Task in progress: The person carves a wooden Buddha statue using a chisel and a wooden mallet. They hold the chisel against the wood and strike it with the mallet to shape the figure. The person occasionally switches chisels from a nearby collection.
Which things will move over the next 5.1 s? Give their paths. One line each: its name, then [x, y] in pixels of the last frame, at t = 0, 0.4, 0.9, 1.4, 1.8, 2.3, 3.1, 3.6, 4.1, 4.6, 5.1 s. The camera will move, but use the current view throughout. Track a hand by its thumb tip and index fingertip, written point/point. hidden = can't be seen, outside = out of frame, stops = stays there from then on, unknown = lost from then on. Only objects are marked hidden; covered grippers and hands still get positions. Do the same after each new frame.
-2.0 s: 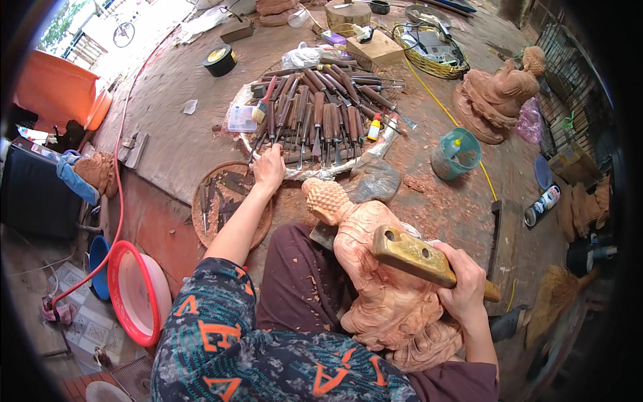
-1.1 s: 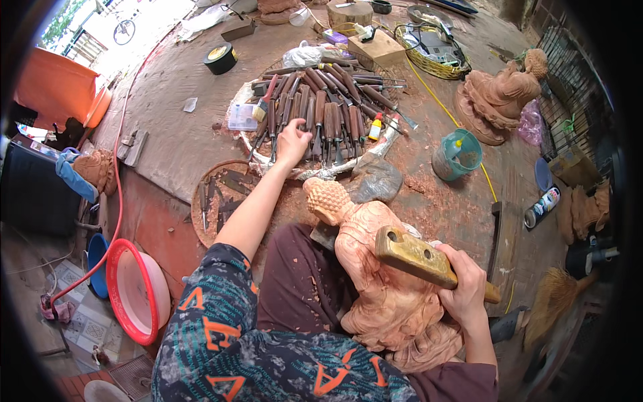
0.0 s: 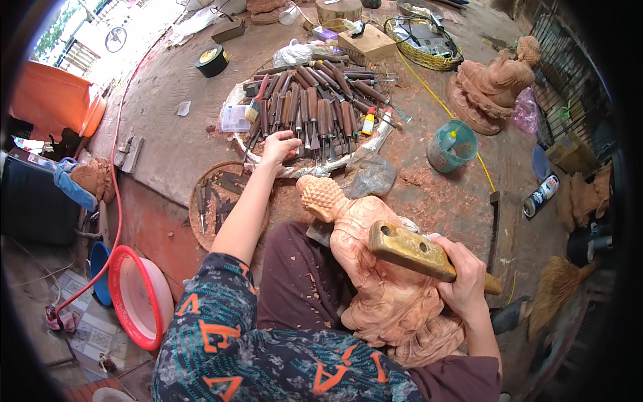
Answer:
yellowish wooden mallet with holes: [432, 258] [429, 255] [461, 174] [473, 125] [483, 133] [494, 142] [499, 158] [502, 168] [500, 170] [511, 173] [414, 113]
narrow chisel with dark wooden handle: [288, 153] [270, 153] [332, 178] [329, 179] [326, 181] [333, 184] [342, 188] [342, 186] [349, 188] [346, 189] [344, 191]
left hand: [294, 139]/[290, 133] [271, 162]/[284, 139] [302, 114]/[322, 98] [298, 114]/[327, 95] [298, 116]/[326, 102] [308, 118]/[335, 107] [324, 122]/[352, 119] [322, 116]/[353, 111] [332, 119]/[360, 115] [332, 120]/[359, 115] [331, 125]/[357, 122]
right hand: [436, 267]/[437, 239] [436, 267]/[438, 237] [447, 198]/[445, 157] [404, 83]/[411, 76] [412, 102]/[421, 96] [421, 107]/[430, 103] [434, 116]/[446, 116] [440, 105]/[453, 111] [447, 117]/[440, 94] [448, 121]/[440, 100] [448, 126]/[439, 102]

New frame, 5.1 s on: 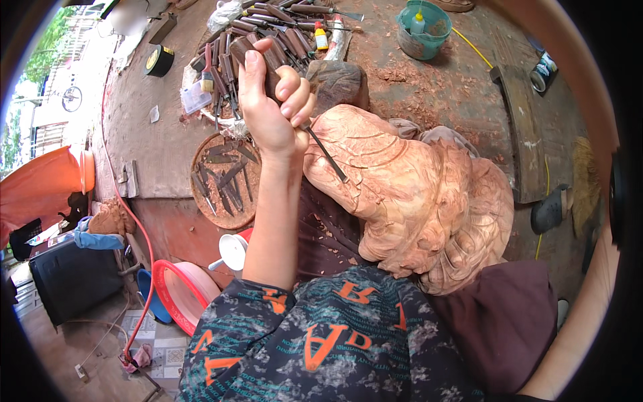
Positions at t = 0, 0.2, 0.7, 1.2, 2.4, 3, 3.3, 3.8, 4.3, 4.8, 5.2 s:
yellowish wooden mallet with holes: outside [259, 6] [270, 6] [485, 19] [502, 20] [288, 8] [481, 12] [486, 24] [485, 23] [352, 14] [378, 145]
narrow chisel with dark wooden handle: [290, 110] [298, 111] [301, 111] [285, 104] [301, 106] [309, 106] [312, 109] [304, 119] [303, 114] [309, 125] [294, 253]
left hand: [246, 53]/[275, 36] [251, 55]/[280, 38] [258, 52]/[287, 34] [236, 46]/[270, 25] [260, 47]/[286, 33] [271, 46]/[305, 30] [273, 46]/[303, 37] [262, 56]/[291, 39] [253, 55]/[292, 47] [265, 64]/[299, 47] [247, 332]/[240, 272]
right hand: outside outside outside outside outside outside [429, 3]/outside [416, 13]/outside [419, 8]/[413, 1] [417, 20]/[394, 16] [460, 185]/[423, 100]

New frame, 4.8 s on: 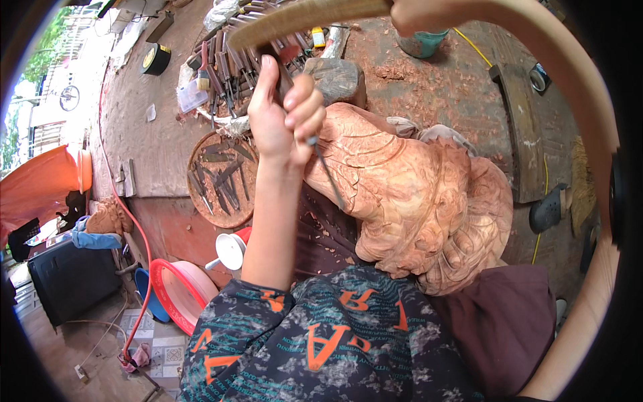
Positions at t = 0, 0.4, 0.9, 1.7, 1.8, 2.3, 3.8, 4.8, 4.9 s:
yellowish wooden mallet with holes: [347, 10] [370, 142] [370, 339] [334, 343] [344, 352] [337, 305] [593, 160] [597, 232] [597, 231]
narrow chisel with dark wooden handle: [303, 123] [284, 253] [354, 218] [310, 244] [327, 244] hidden [421, 157] [436, 196] [435, 194]
left hand: [259, 61]/[293, 44] [238, 332]/[230, 272] [276, 318]/[285, 279] [254, 306]/[267, 271] [260, 304]/[274, 266] [283, 264]/[267, 223] [517, 156]/[487, 87] [519, 247]/[535, 192] [519, 243]/[534, 190]
right hand: [413, 15]/[390, 12] [456, 184]/[417, 95] [434, 282]/[480, 234] [441, 300]/[453, 291] [446, 299]/[467, 291] [468, 264]/[464, 247] [550, 208]/[579, 169] [554, 223]/[603, 171] [554, 223]/[604, 171]

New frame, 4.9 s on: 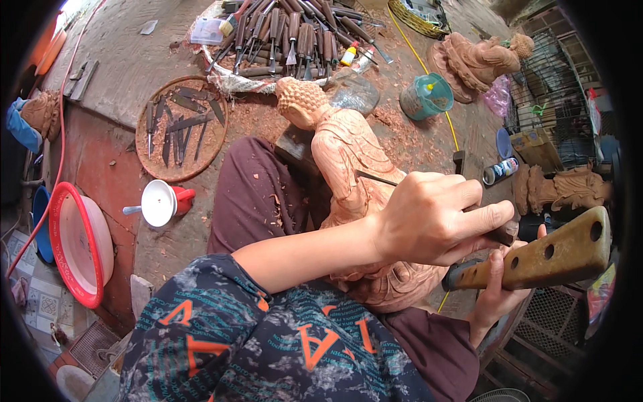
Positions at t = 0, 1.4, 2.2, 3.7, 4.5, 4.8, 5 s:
yellowish wooden mallet with holes: [532, 261] [485, 221] [447, 232] outside outside outside outside
narrow chisel with dark wooden handle: [437, 203] [381, 224] [232, 98] [318, 85] [301, 76] [306, 81] [309, 84]
partly carved pale wooden Buddha statue: [367, 196] [367, 196] [376, 206] [376, 192] stops
left hand: [489, 249]/[511, 209] [437, 242]/[451, 188] [149, 70]/[227, 8] [258, 26]/[305, 6] [241, 34]/[282, 2] [236, 40]/[283, 6] [250, 42]/[291, 10]
right hand: [500, 252]/[541, 228] [463, 254]/[486, 224] [434, 263]/[450, 222] [460, 90]/[453, 28] [463, 57]/[446, 5] [461, 59]/[443, 8] [457, 45]/outside

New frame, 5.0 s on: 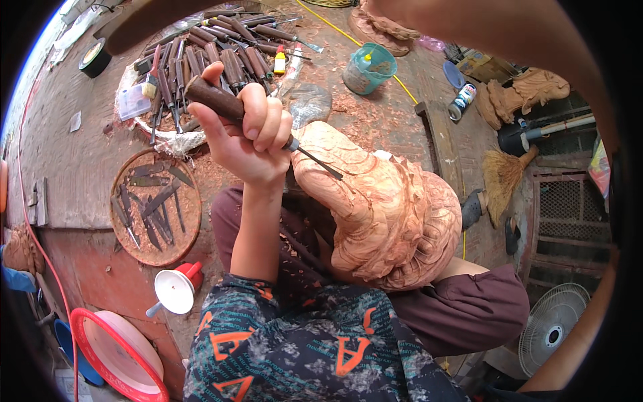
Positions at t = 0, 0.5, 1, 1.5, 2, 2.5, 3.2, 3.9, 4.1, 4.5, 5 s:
yellowish wooden mallet with holes: [166, 12] [151, 14] [198, 24] [394, 42] [483, 246] [471, 284] [449, 247] [446, 238] [445, 237] [446, 236] [453, 185]
narrow chisel with dark wooden handle: [267, 129] [266, 130] [272, 131] [292, 145] [404, 247] [387, 239] [260, 123] [263, 114] [262, 113] [262, 111] [273, 99]
left hand: [185, 112]/[212, 57] [176, 116]/[206, 59] [195, 109]/[223, 58] [244, 147]/[281, 76] [444, 289]/[451, 273] [422, 279]/[423, 258] [191, 87]/[191, 30] [207, 69]/[208, 20] unknown
right hand: [417, 38]/outside [423, 44]/outside [407, 30]/outside [453, 98]/[426, 28] [465, 230]/[486, 211] [464, 243]/[478, 251] [452, 248]/[457, 223] [450, 243]/[453, 220] [451, 243]/[453, 220] [451, 243]/[453, 219] [460, 221]/[465, 186]

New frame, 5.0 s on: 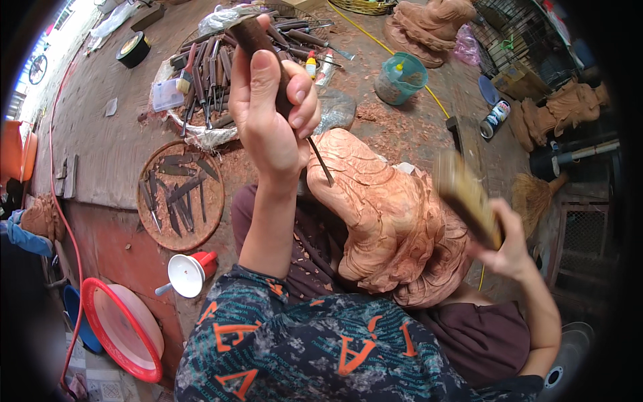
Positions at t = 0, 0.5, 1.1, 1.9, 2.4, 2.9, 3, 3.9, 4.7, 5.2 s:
yellowish wooden mallet with holes: [472, 206] [525, 34] [529, 43] [520, 56] [540, 58] [554, 77] [556, 76] [542, 57] [527, 58] [505, 53]
narrow chisel with dark wooden handle: [287, 104] [288, 108] [290, 109] [301, 111] [311, 114] [289, 109] [290, 106] [302, 107] [313, 112] [315, 114]
left hand: [255, 51]/[270, 19] [254, 58]/[265, 27] [253, 62]/[267, 34] [267, 62]/[281, 38] [281, 61]/[297, 40] [252, 57]/[257, 30] [260, 51]/[263, 26] [279, 54]/[288, 34] [290, 58]/[302, 40] [297, 59]/[313, 43]
right hand: [475, 244]/[484, 208] [422, 29]/outside [431, 31]/outside [445, 13]/outside [451, 17]/outside [463, 19]/outside [464, 19]/outside [465, 26]/outside [461, 37]/outside [457, 43]/outside

